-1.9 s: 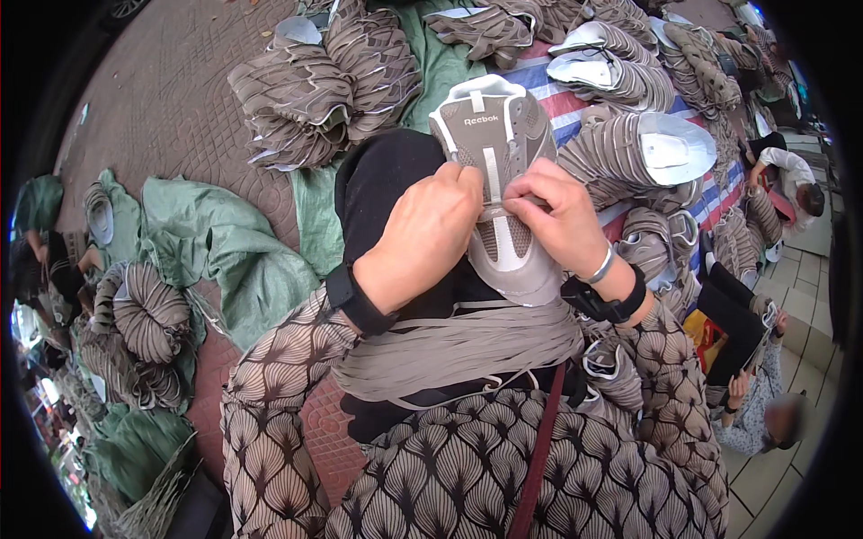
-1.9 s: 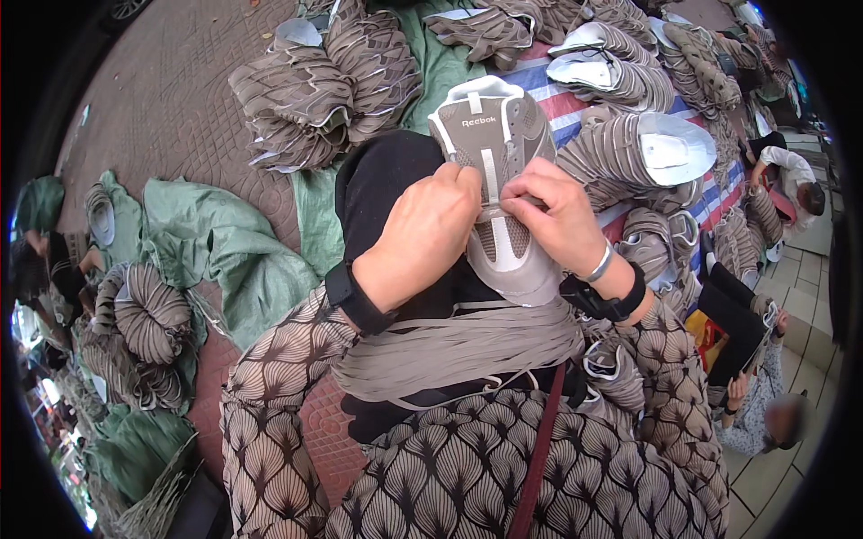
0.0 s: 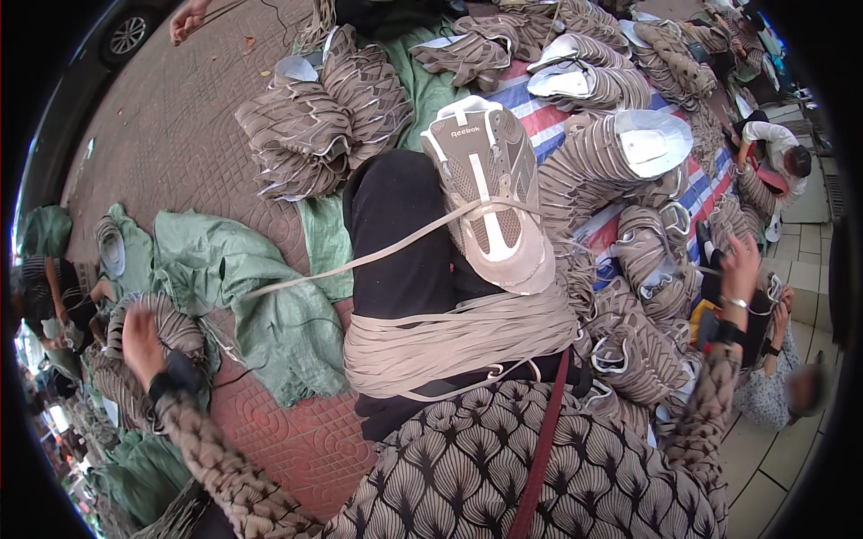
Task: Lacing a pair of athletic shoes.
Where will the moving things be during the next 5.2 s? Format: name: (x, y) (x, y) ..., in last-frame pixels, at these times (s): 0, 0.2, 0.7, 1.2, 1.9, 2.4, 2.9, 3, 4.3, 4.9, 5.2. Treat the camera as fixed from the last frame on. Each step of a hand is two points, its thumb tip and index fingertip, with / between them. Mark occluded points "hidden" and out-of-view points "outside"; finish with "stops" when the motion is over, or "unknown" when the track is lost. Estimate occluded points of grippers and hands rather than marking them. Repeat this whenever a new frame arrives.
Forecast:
grey Reebok shoe upper: (488, 195) (488, 195) (488, 204) (501, 203) (506, 199) (509, 206) (495, 208) (495, 208) (499, 199) (499, 192) (492, 197)
flat taupe shoelace: (479, 206) (483, 206) (483, 209) (488, 212) (504, 209) (506, 220) (497, 220) (497, 218) (492, 212) (501, 198) (491, 202)
left hand: (136, 320)/(137, 306) (287, 174)/(294, 166) (444, 218)/(443, 213) (460, 222)/(452, 226) (478, 217)/(470, 207) (484, 236)/(472, 217) (473, 215)/(463, 217) (471, 212)/(464, 212) (461, 166)/(454, 167) (480, 167)/(473, 167) (472, 137)/(467, 136)
right hand: (738, 255)/(743, 240) (629, 180)/(616, 171) (529, 204)/(517, 189) (536, 209)/(516, 187) (540, 198)/(519, 177) (543, 227)/(528, 201) (529, 227)/(534, 215) (525, 221)/(529, 212) (522, 200)/(524, 201) (508, 83)/(505, 100) (477, 119)/(475, 138)

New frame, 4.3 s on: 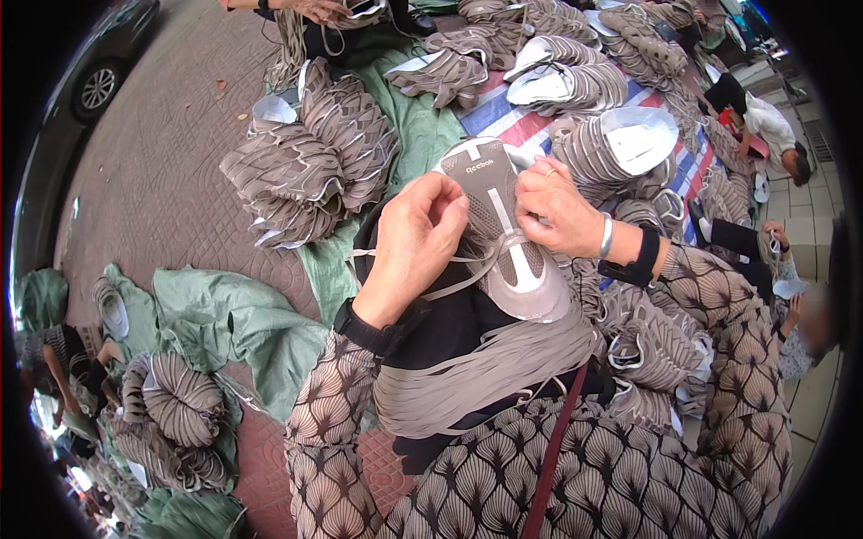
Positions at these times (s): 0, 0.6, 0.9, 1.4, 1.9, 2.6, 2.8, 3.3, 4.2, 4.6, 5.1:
flat taupe shoelace: (502, 244) (510, 230) (500, 235) (498, 233) (488, 217) (502, 228) (505, 227) (513, 226) (494, 239) (499, 237) (505, 236)
left hand: (466, 204)/(459, 205) (484, 201)/(477, 201) (473, 172)/(467, 171) (450, 117)/(450, 110) outside (493, 258)/(479, 249) (491, 249)/(479, 244) (480, 256)/(472, 245) (527, 326)/(538, 289) (516, 301)/(525, 273) (493, 252)/(489, 247)
right hand: (528, 225)/(530, 225) (501, 108)/(499, 126) (473, 151)/(474, 170) (450, 14)/(453, 37) (443, 82)/(445, 113) outside outside outside outside unknown

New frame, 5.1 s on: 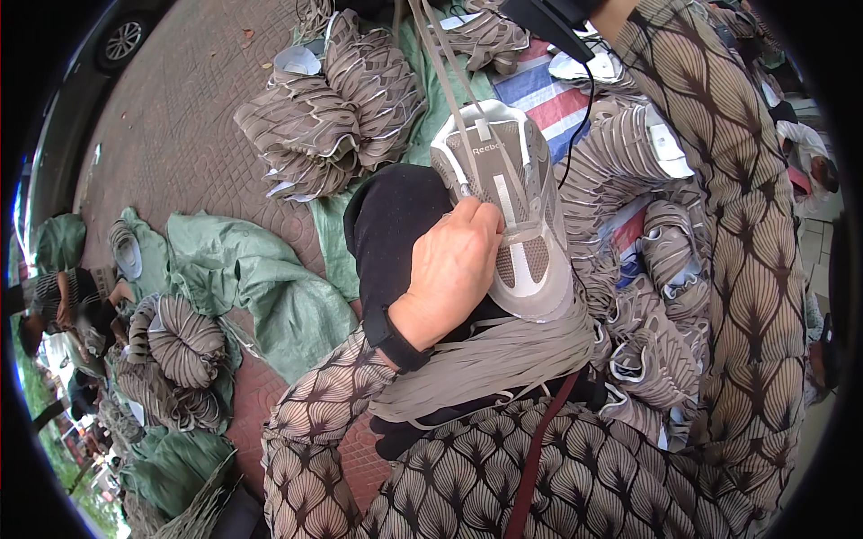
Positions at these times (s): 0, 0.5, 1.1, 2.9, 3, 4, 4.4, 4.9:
grey Reebok shoe upper: (504, 210) (503, 214) (496, 216) (499, 208) (500, 207) (496, 226) stops
flat taupe shoelace: (510, 222) (501, 226) (500, 229) hidden (503, 223) (487, 216) (485, 220) (498, 232)
left hand: (493, 238)/(490, 233) (473, 256)/(472, 242) (471, 235)/(467, 253) (470, 202)/(459, 182) (476, 197)/(471, 185) (463, 90)/(527, 124) (162, 190)/(186, 173) (148, 343)/(146, 339)

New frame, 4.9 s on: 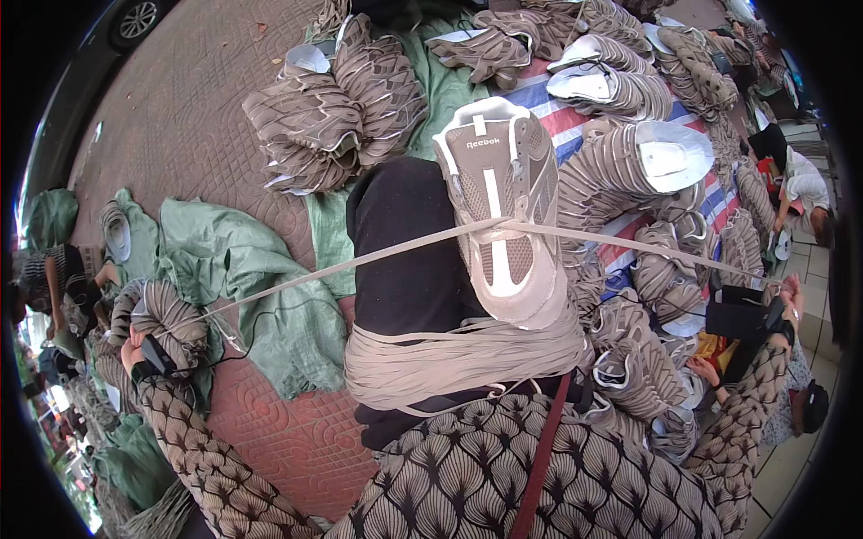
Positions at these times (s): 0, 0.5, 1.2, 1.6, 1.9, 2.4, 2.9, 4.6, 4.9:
grey Reebok shoe upper: (500, 213) (500, 213) (532, 227) (528, 225) (529, 224) (524, 226) (515, 215) (509, 203) (508, 210)
flat taupe shoelace: (499, 226) (517, 229) (529, 236) (527, 235) (532, 233) (522, 239) (513, 229) (499, 223) (513, 219)
left hand: (129, 326)/(128, 322) (138, 304)/(141, 307) (461, 217)/(464, 215) (487, 235)/(472, 242) (498, 235)/(480, 234) (487, 249)/(476, 234) (479, 216)/(469, 216) (465, 99)/(461, 97) (493, 225)/(483, 223)
right hand: (791, 269)/(791, 263) (658, 198)/(642, 193) (575, 224)/(581, 225) (575, 230)/(581, 234) (568, 223)/(575, 222) (564, 236)/(560, 221) (528, 216)/(536, 212) outside outside

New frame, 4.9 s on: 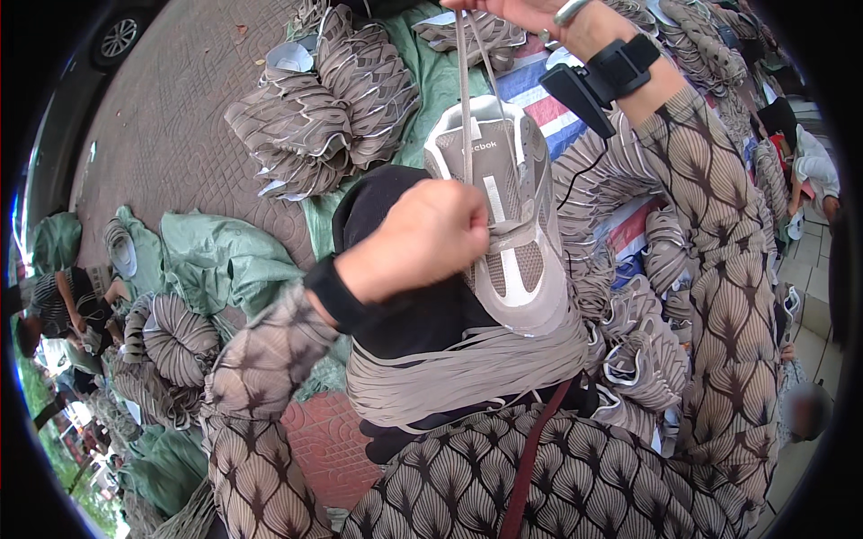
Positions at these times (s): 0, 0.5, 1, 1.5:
flat taupe shoelace: (503, 226) (503, 223) (494, 147) (500, 223)
left hand: (483, 232)/(472, 230) (469, 225)/(464, 219) (501, 227)/(502, 214) (465, 227)/(459, 224)

